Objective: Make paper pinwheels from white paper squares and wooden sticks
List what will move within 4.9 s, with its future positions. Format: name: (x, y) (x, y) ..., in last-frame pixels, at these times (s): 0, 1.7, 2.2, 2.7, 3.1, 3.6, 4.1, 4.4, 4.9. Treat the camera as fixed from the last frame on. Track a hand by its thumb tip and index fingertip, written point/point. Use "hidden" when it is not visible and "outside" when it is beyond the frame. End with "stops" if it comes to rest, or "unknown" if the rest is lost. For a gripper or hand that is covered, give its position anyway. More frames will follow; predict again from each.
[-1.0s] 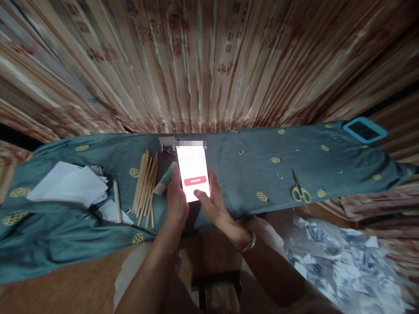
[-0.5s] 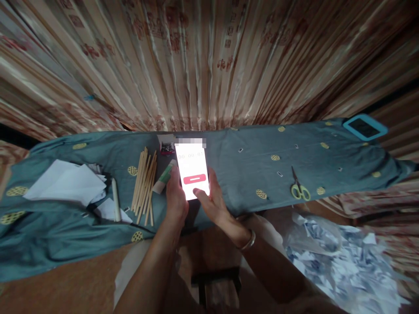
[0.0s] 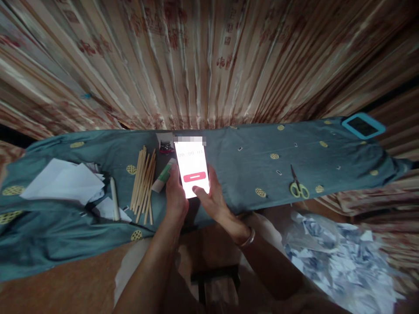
black smartphone: (192, 169) (320, 164) (332, 163) (342, 161) (348, 168) stops
right hand: (194, 186)/(199, 163) (311, 174)/(335, 168) unknown

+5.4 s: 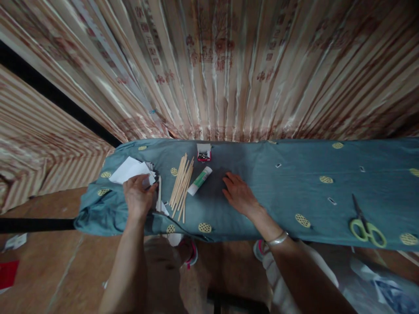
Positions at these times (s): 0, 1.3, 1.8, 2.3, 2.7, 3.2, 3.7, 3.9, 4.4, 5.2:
white paper square: hidden hidden hidden hidden hidden (131, 173) (132, 172) (133, 172) (181, 170) (247, 195)
left hand: (154, 183)/(150, 176) (151, 180)/(148, 179) (236, 293)/(253, 289) (179, 274)/(186, 277) (157, 184)/(152, 179) (145, 182)/(145, 183) (145, 180)/(144, 183) (144, 180)/(145, 183) (177, 182)/(181, 180) (234, 188)/(226, 186)
right hand: (225, 188)/(221, 181) (225, 188)/(221, 180) (225, 188)/(221, 180) (225, 188)/(221, 180) (225, 188)/(221, 180) (225, 188)/(221, 180) (224, 188)/(221, 181) (224, 188)/(221, 181) (227, 189)/(224, 179) (260, 186)/(252, 180)

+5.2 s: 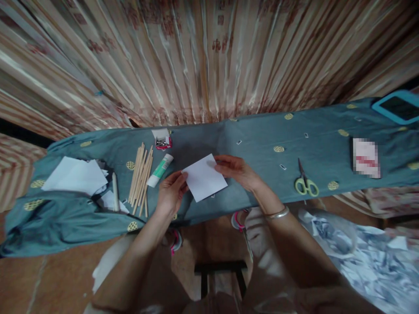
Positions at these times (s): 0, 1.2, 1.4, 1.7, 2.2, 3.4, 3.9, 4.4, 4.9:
left hand: (189, 173)/(185, 173) (203, 186)/(200, 179) (205, 183)/(207, 184) (202, 179)/(204, 177) (218, 203)/(220, 186) (219, 205)/(216, 184) (199, 206)/(199, 190) (200, 201)/(201, 189) (201, 186)/(209, 171)
right hand: (214, 167)/(210, 162) (222, 182)/(219, 183) (221, 183)/(219, 183) (220, 177)/(219, 179) (220, 174)/(221, 178) (218, 178)/(220, 174) (235, 178)/(231, 174) (215, 178)/(216, 180) (210, 179)/(209, 181)

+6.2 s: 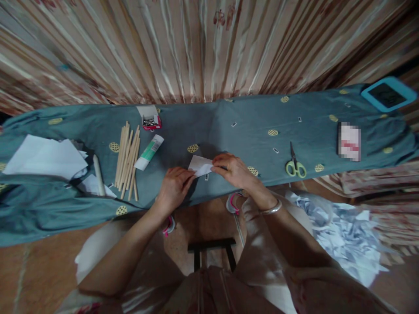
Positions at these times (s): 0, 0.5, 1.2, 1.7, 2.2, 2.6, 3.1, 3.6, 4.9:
left hand: (195, 176)/(196, 176) (191, 173)/(193, 164) (191, 171)/(193, 168) (190, 171)/(192, 168) (189, 170)/(192, 168) (190, 169)/(191, 168) (189, 171)/(197, 166) (196, 172)/(198, 167) (170, 193)/(179, 189)
right hand: (211, 169)/(209, 172) (210, 163)/(208, 165) (209, 161)/(208, 164) (208, 160)/(208, 164) (208, 160)/(208, 164) (209, 160)/(208, 164) (208, 159)/(208, 164) (200, 169)/(204, 153) (214, 166)/(209, 160)

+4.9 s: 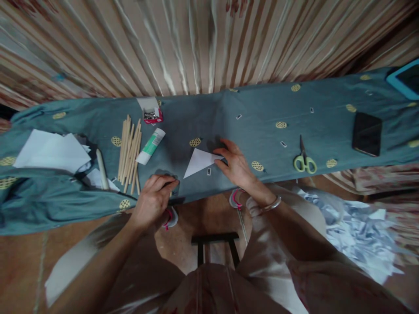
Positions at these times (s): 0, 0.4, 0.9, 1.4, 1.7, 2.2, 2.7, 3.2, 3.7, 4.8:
white paper square: (200, 161) (199, 161) (198, 162) (201, 155) (204, 153) (203, 147) (202, 151) (203, 152) (202, 144) (182, 129)
left hand: (171, 187)/(180, 184) (177, 175)/(183, 168) (185, 162)/(189, 159) (191, 149)/(196, 159) (195, 148)/(201, 157) (195, 146)/(201, 156) (196, 152)/(195, 151) (196, 152)/(195, 157) (197, 146)/(195, 150) (177, 132)/(176, 134)
right hand: (216, 160)/(212, 154) (216, 162)/(212, 157) (214, 160)/(213, 160) (218, 152)/(218, 152) (221, 149)/(221, 150) (217, 150)/(218, 149) (215, 138)/(217, 130) (208, 145)/(214, 132) (228, 130)/(228, 125) (300, 159)/(305, 155)

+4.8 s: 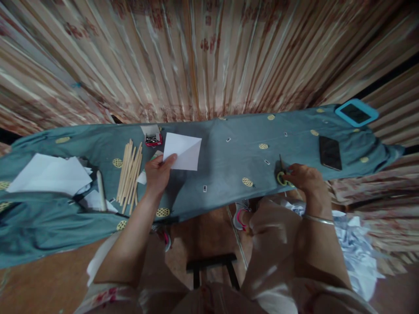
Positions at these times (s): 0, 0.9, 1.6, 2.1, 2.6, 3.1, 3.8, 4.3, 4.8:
white paper square: (182, 152) (179, 148) (157, 141) (168, 144) (170, 144) (170, 145) (169, 145) (173, 146) (175, 148)
green-handled scissors: (283, 174) (216, 166) (194, 171) (191, 176) stops
left hand: (178, 155)/(176, 156) (173, 151)/(173, 153) (151, 147)/(152, 154) (161, 148)/(160, 158) (163, 149)/(164, 157) (163, 149)/(164, 157) (164, 150)/(165, 156) (167, 151)/(168, 157) (169, 152)/(169, 157)
right hand: (284, 174)/(287, 171) (223, 170)/(223, 165) (199, 169)/(194, 170) (194, 184)/(190, 180) stops

